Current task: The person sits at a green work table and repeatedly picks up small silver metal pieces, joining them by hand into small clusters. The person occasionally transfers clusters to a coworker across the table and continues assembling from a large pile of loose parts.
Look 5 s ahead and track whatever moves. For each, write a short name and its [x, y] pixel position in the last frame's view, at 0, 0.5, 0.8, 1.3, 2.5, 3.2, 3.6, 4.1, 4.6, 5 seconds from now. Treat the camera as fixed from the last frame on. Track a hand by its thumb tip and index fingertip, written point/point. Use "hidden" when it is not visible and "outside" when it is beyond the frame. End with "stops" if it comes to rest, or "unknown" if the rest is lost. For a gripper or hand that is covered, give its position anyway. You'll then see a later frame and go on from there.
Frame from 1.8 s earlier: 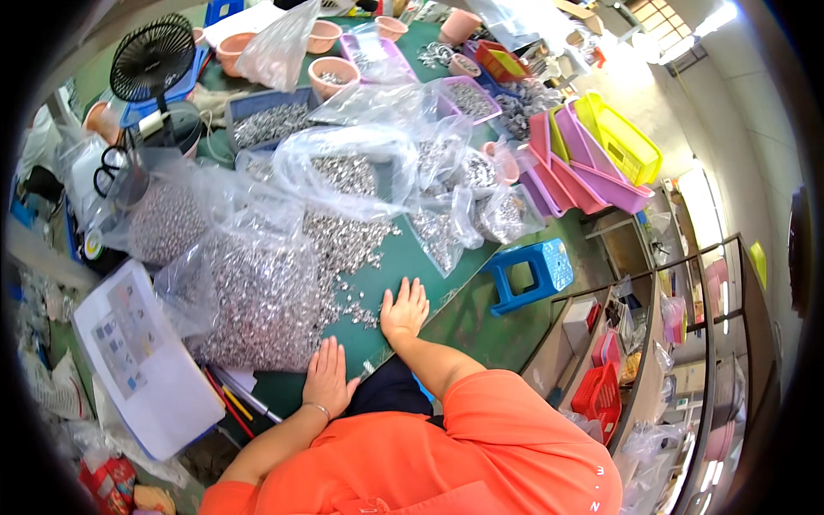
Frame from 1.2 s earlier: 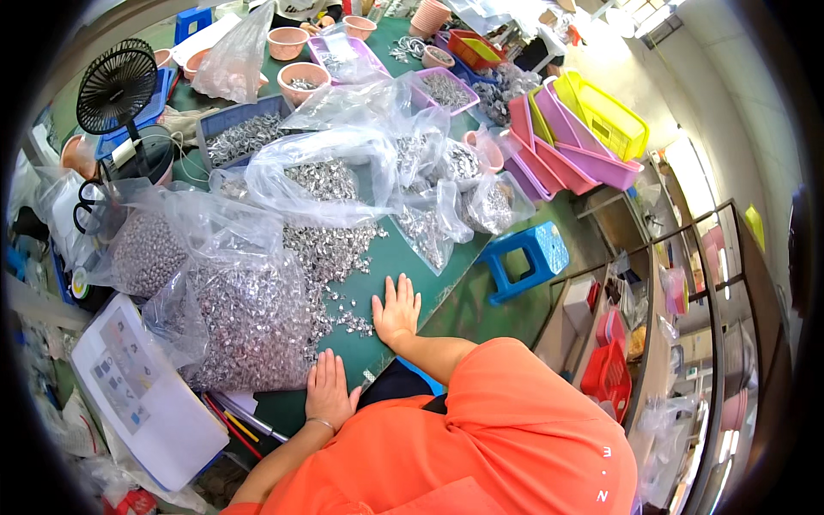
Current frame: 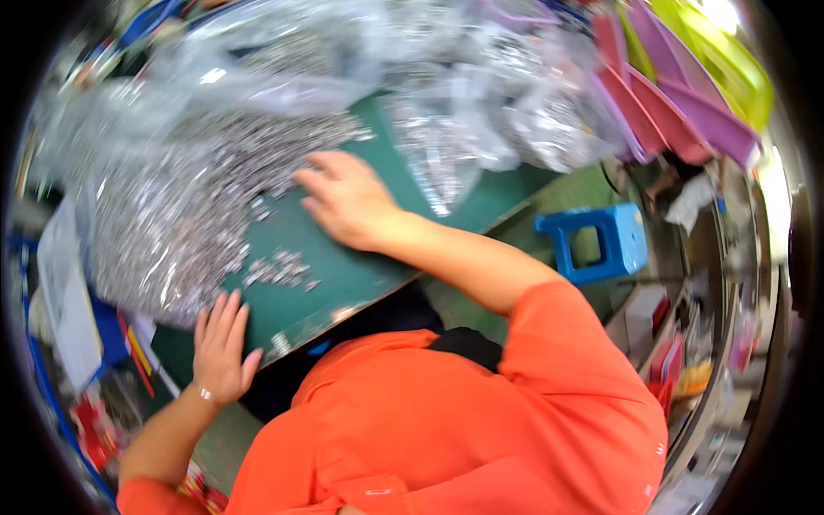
left hand: [259, 353]/[244, 305] [238, 324]/[238, 282] [234, 310]/[238, 271] [228, 334]/[234, 302] [282, 292]/[271, 257] [287, 280]/[282, 269] [291, 285]/[289, 276] [314, 335]/[302, 320] [334, 343]/[314, 315] [334, 344]/[314, 315]
right hand: [307, 215]/[298, 185] [234, 210]/[238, 188] [227, 220]/[225, 197] [255, 236]/[252, 213] [311, 255]/[296, 244] [378, 239]/[367, 219] [365, 260]/[352, 233] [369, 254]/[363, 234] [358, 259]/[354, 239] [355, 257]/[353, 239]

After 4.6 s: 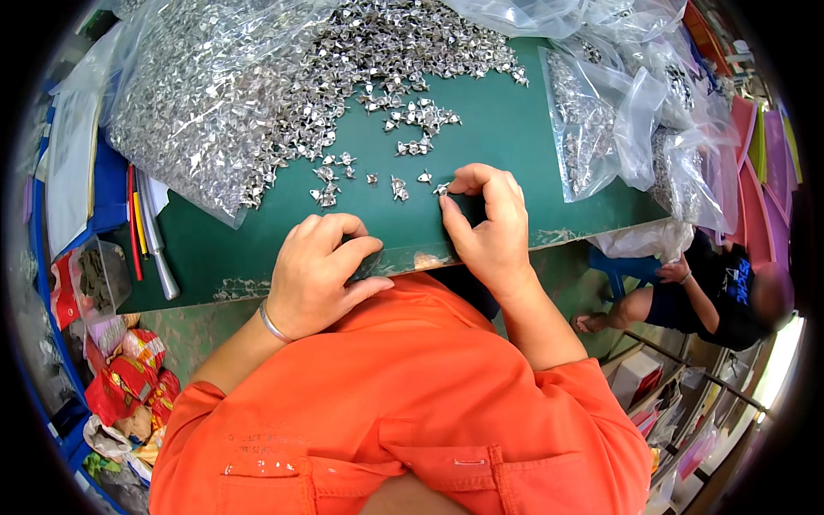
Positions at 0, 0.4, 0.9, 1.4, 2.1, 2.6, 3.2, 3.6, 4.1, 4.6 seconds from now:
small silver metal piece: [442, 189] [440, 187] [484, 179] [528, 172] stops
small silver metal piece: [424, 176] [424, 176] [424, 176] [424, 176] [424, 191] [409, 209] [391, 229] stops
small silver metal piece: [371, 179] [371, 179] [371, 179] [371, 179] [371, 179] [371, 179] [372, 192] [375, 205] stops
left hand: [381, 286]/[373, 246] [381, 287]/[372, 246] [384, 287]/[375, 249] [386, 236]/[394, 210] [380, 217]/[392, 199] [352, 194]/[360, 182] [367, 200]/[366, 193] [365, 207]/[366, 197] [377, 210]/[381, 198] [362, 204]/[372, 189]
right hand: [447, 200]/[457, 176] [445, 197]/[455, 175] [524, 176]/[528, 168] [462, 191]/[461, 174] [437, 198]/[442, 186] [410, 218]/[409, 213] [452, 184]/[441, 172] [414, 191]/[410, 182] [455, 189]/[449, 181] [424, 212]/[424, 204]

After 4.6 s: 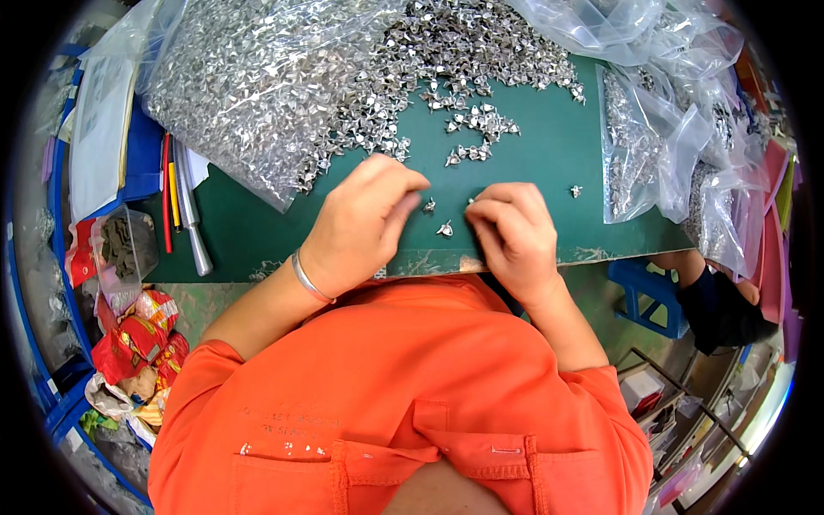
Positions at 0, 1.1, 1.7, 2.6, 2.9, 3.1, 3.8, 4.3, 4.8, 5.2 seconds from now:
small silver metal piece: [471, 202] hidden [464, 237] stops
small silver metal piece: hidden hidden hidden [476, 199] [473, 198] [461, 208] [453, 221] hidden hidden hidden
left hand: [415, 201]/[428, 187] [410, 205]/[416, 193] [430, 212]/[439, 209] [429, 218]/[432, 207] [440, 242]/[437, 217] stops
right hand: [473, 215]/[476, 209] [458, 212]/[460, 207] [467, 207]/[469, 205] [506, 201]/[507, 199] [480, 205]/[487, 199] [466, 221]/[470, 213] [496, 190]/[498, 180] [476, 175]/[476, 162] [480, 189]/[483, 179] [481, 190]/[487, 181]

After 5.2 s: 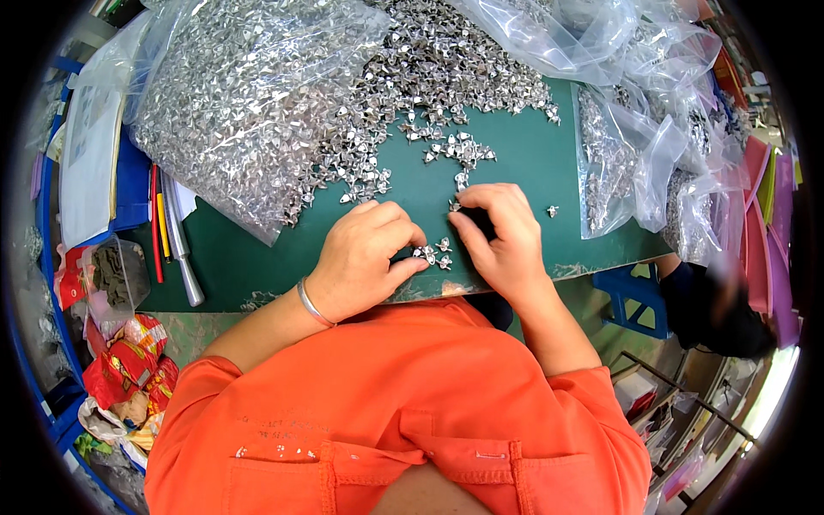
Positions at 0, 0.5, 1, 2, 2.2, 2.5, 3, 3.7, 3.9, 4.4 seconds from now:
left hand: [420, 264]/[416, 245] [420, 264]/[418, 244] [421, 268]/[419, 240] [419, 265]/[419, 243] [420, 266]/[420, 243] [420, 265]/[420, 243] [421, 260]/[421, 237] [401, 177]/[410, 169] [416, 182]/[421, 174] [407, 233]/[416, 227]
right hand: [460, 216]/[465, 207] [478, 230]/[478, 224] [472, 246]/[479, 227] [448, 201]/[451, 192] [461, 205]/[458, 202] [462, 227]/[454, 224] [460, 224]/[457, 215] [467, 199]/[468, 187] [455, 196]/[458, 183] [459, 208]/[458, 200]

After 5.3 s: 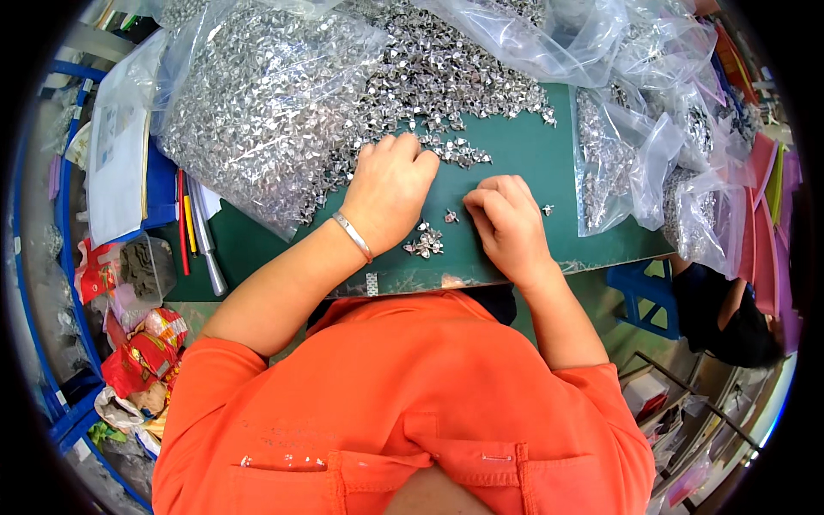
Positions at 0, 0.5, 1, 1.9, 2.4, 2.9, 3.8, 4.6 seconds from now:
left hand: [419, 177]/[423, 168] [413, 202]/[419, 194] [436, 206]/[443, 198] [443, 190]/[449, 181] [420, 201]/[429, 190] [419, 214]/[425, 208] [433, 186]/[442, 173] [434, 187]/[442, 177]
right hand: [471, 212]/[469, 201] [496, 197]/[479, 175] [490, 185]/[492, 173] [462, 220]/[464, 211] [470, 190]/[462, 179] [492, 206]/[491, 197] [488, 193]/[489, 185] [482, 210]/[487, 201]

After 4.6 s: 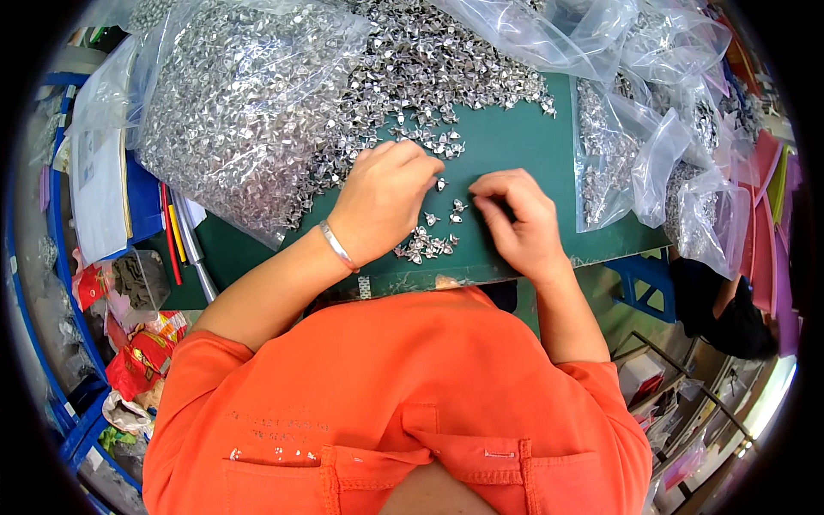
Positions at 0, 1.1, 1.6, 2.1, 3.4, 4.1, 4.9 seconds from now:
left hand: [426, 184]/[434, 174] [405, 187]/[414, 180] [403, 183]/[412, 177] [426, 209]/[432, 201] [420, 172]/[426, 165] [428, 171]/[435, 164] [434, 177]/[438, 168]
right hand: [477, 207]/[482, 199] [515, 169]/[510, 161] [480, 190]/[468, 180] [473, 202]/[469, 195] [474, 165]/[477, 155] [476, 189]/[474, 180] [471, 158]/[465, 148]

